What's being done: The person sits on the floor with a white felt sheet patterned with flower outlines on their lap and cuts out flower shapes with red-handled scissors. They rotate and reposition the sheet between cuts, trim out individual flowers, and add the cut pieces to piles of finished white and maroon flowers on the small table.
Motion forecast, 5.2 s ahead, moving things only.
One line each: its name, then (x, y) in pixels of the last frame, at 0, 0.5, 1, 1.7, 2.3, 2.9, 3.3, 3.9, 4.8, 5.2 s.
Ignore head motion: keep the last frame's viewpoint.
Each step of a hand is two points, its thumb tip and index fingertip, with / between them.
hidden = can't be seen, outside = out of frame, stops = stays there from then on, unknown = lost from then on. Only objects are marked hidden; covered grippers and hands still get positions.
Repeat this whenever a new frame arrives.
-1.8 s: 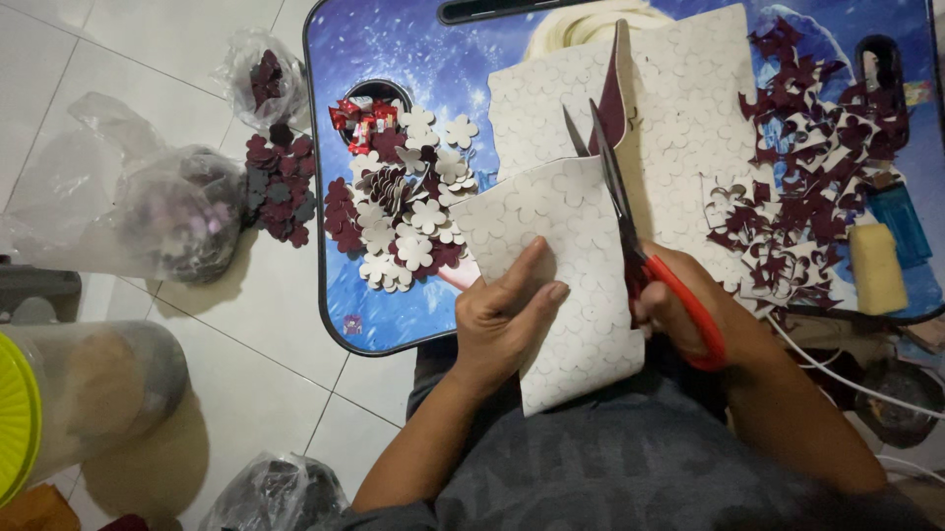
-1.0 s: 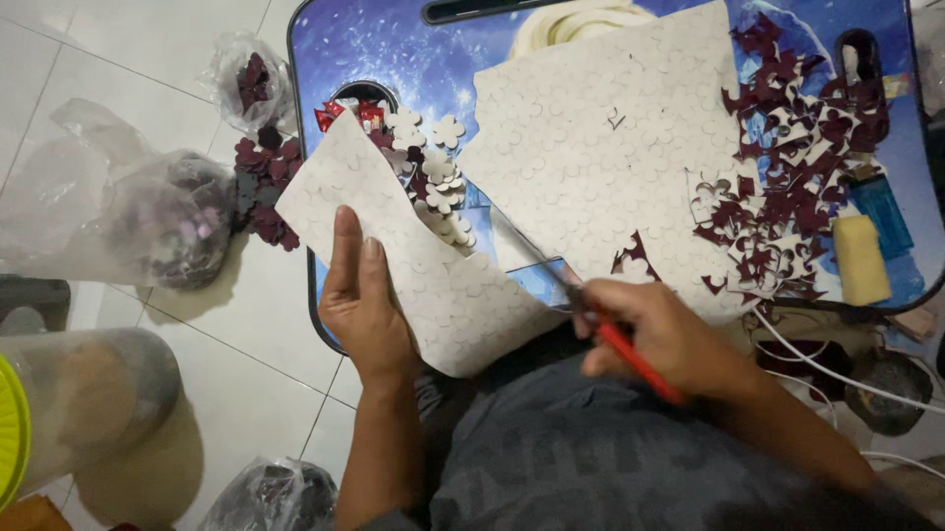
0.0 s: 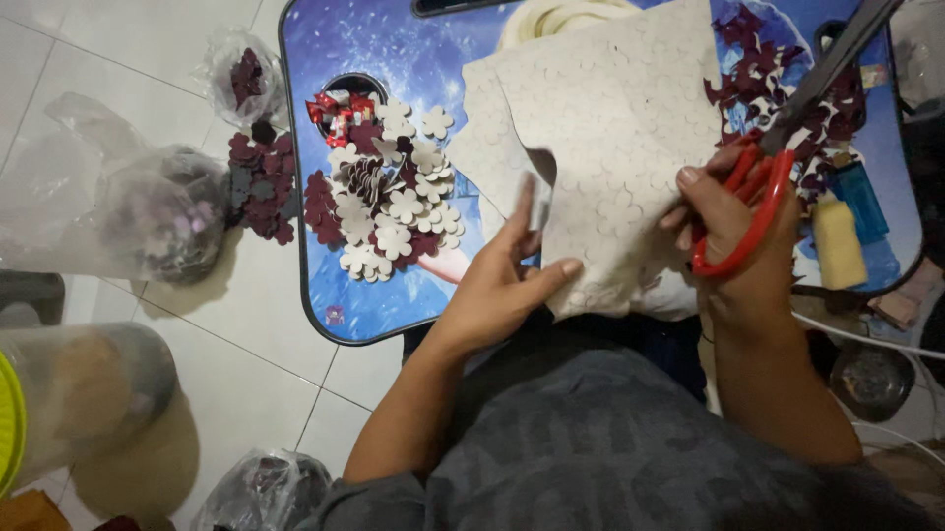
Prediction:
red-handled scissors: (777, 136) (730, 165) (688, 275) (828, 88) (650, 318) (643, 312) (627, 296) (635, 297) (607, 278) (612, 286)
large white flower-patterned felt sheet: (613, 162) (607, 165) (595, 223) (585, 179) (618, 140) (606, 147) stops
left hand: (575, 265)/(528, 180) (574, 254)/(582, 224) (509, 150)/(506, 134) (497, 221)/(449, 130) (557, 241)/(527, 174) (552, 240)/(509, 173) (556, 251)/(510, 177) (557, 253)/(511, 178) (556, 243)/(506, 178) (553, 245)/(509, 181)
right hand: (687, 177)/(710, 164) (660, 218)/(681, 196) (666, 317)/(662, 284) (788, 148)/(825, 85) (672, 406)/(646, 342) (667, 357)/(635, 348) (658, 326)/(616, 328) (657, 327)/(648, 346) (631, 305)/(594, 330) (635, 312)/(612, 336)

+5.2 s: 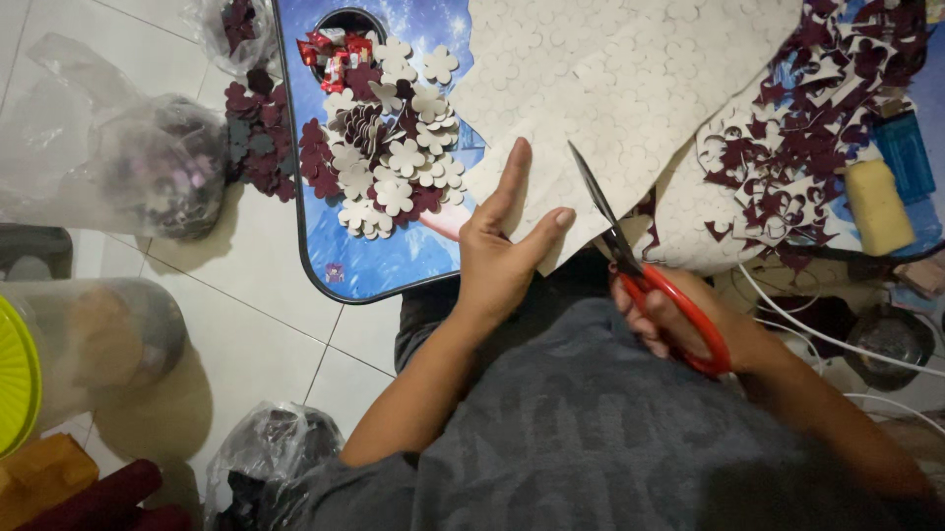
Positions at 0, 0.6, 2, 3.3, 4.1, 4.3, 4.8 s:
large white flower-patterned felt sheet: (632, 118) (638, 122) (650, 126) (647, 122) (663, 127) (660, 129) (653, 132)
left hand: (567, 217)/(523, 146) (558, 214)/(527, 143) (573, 231)/(542, 159) (562, 233)/(532, 154) (573, 245)/(552, 170) (570, 244)/(549, 167) (567, 235)/(546, 166)
right hand: (651, 291)/(623, 313) (648, 300)/(653, 319) (637, 295)/(613, 302) (625, 287)/(633, 306) (628, 287)/(630, 300) (627, 286)/(627, 297) (634, 282)/(636, 299)

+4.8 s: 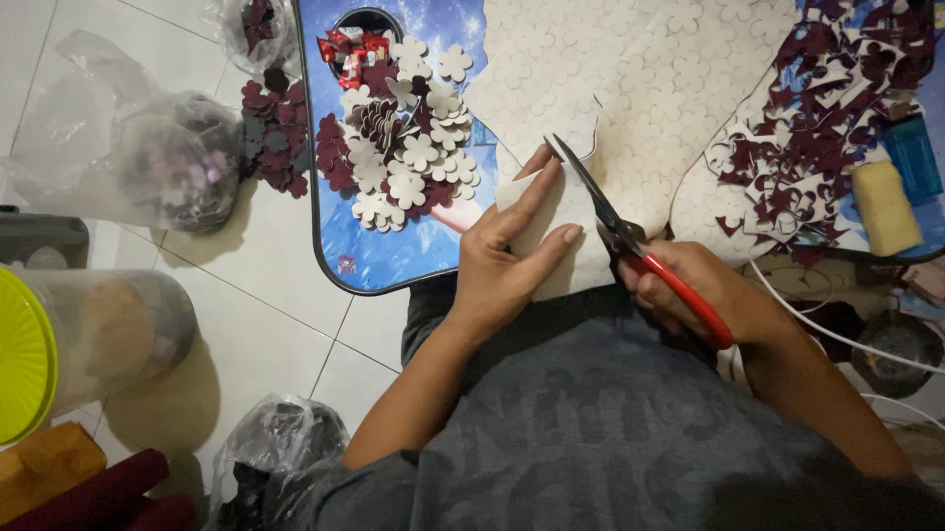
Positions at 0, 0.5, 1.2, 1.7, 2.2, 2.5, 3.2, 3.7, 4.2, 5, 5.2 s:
red-handled scissors: (628, 245) (621, 240) (619, 231) (617, 224) (617, 232) (644, 245) (631, 238) (620, 238) (638, 249) (634, 258) (636, 259)
small white felt piece: hidden hidden (582, 236) (582, 229) (537, 176) (541, 154) (554, 146) (543, 134) (541, 130) (594, 146) (581, 165)
left hand: (575, 232)/(554, 163) (572, 228)/(560, 175) (574, 229)/(558, 177) (574, 227)/(557, 174) (533, 204)/(481, 131) (539, 192)/(495, 128) (583, 190)/(549, 122) (583, 192)/(532, 131) (536, 176)/(475, 106) (560, 193)/(461, 102) (560, 193)/(465, 103)
right hand: (641, 281)/(644, 299) (627, 277)/(623, 293) (623, 266)/(608, 316) (618, 265)/(602, 307) (620, 265)/(609, 285) (654, 282)/(620, 287) (620, 290)/(600, 262) (635, 297)/(585, 257) (642, 295)/(606, 274) (629, 311)/(603, 275) (644, 314)/(598, 269)

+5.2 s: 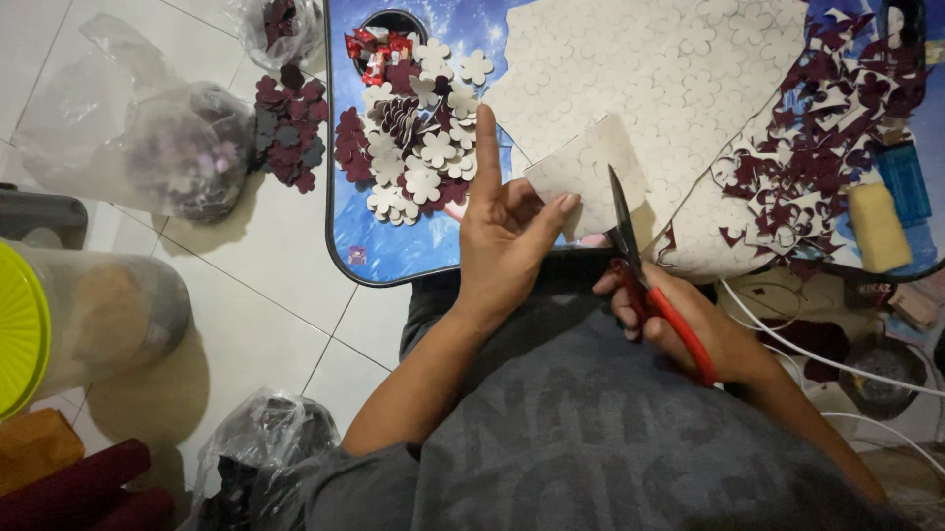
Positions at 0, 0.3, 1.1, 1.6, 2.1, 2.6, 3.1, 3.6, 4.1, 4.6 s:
small white felt piece: (588, 177) (595, 177) (601, 172) (582, 174) (625, 206) (620, 201) (531, 180) (609, 232) stops
left hand: (566, 203)/(478, 112) (567, 205)/(479, 114) (567, 204)/(484, 111) (566, 188)/(490, 107) (608, 214)/(542, 114) (596, 204)/(534, 120) (527, 169)/(484, 104) (607, 226)/(599, 175) (606, 228)/(600, 179) (601, 230)/(591, 170)
right hand: (643, 324)/(598, 281) (648, 329)/(598, 283) (640, 318)/(637, 314) (631, 309)/(638, 320) (655, 303)/(616, 285) (628, 285)/(622, 303) (639, 320)/(603, 307) (656, 327)/(617, 268) (652, 320)/(613, 285) (648, 315)/(629, 308)

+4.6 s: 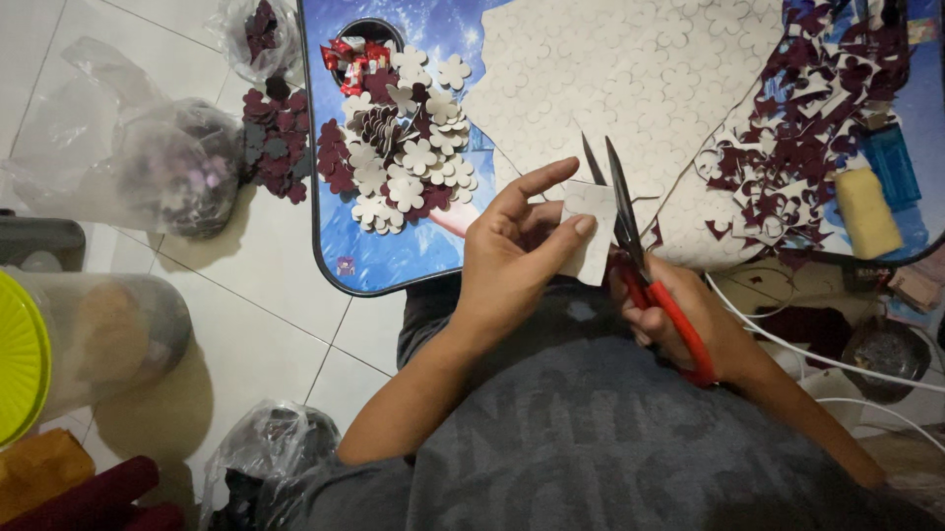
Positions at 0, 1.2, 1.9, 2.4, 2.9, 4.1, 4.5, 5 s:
red-handled scissors: (635, 255) (626, 257) (631, 261) (627, 269) (624, 271) (641, 255) (642, 262) (635, 262)
small white felt piece: (589, 230) (558, 196) (568, 218) (561, 215) (561, 221) (620, 242) (618, 257) (596, 257)
left hand: (587, 226)/(574, 166) (564, 212)/(510, 144) (586, 232)/(543, 149) (575, 230)/(528, 146) (570, 212)/(518, 129) (613, 239)/(600, 219) (617, 243)/(607, 218) (598, 243)/(589, 209)
right hand: (640, 307)/(624, 302) (634, 310)/(624, 310) (649, 315)/(612, 300) (648, 322)/(627, 317) (633, 324)/(629, 319) (657, 315)/(612, 297) (661, 321)/(603, 277) (642, 311)/(627, 308)

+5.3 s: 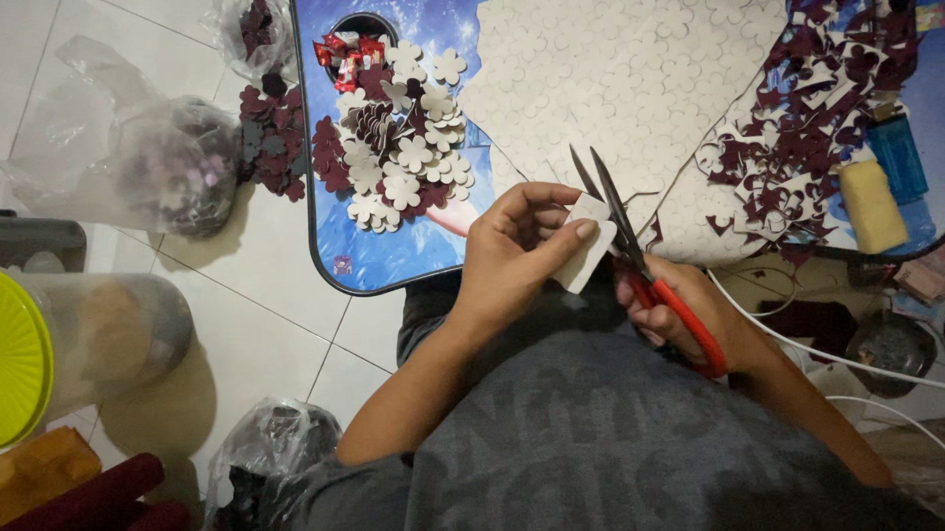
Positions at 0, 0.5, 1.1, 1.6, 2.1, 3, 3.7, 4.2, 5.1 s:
small white felt piece: (583, 243) (570, 237) (563, 224) (567, 228) (556, 222) (565, 197) (560, 190) stops
left hand: (585, 228)/(576, 198) (570, 220)/(569, 196) (591, 224)/(565, 165) (598, 233)/(571, 167) (583, 229)/(539, 146) (584, 214)/(497, 130) (574, 217)/(476, 130) (560, 211)/(460, 128) (566, 215)/(484, 132)
right hand: (645, 305)/(627, 303) (639, 309)/(638, 310) (625, 308)/(608, 292) (643, 315)/(610, 295) (646, 316)/(626, 307) (638, 304)/(612, 288) (645, 311)/(623, 300) (638, 317)/(632, 311) (634, 310)/(617, 301)

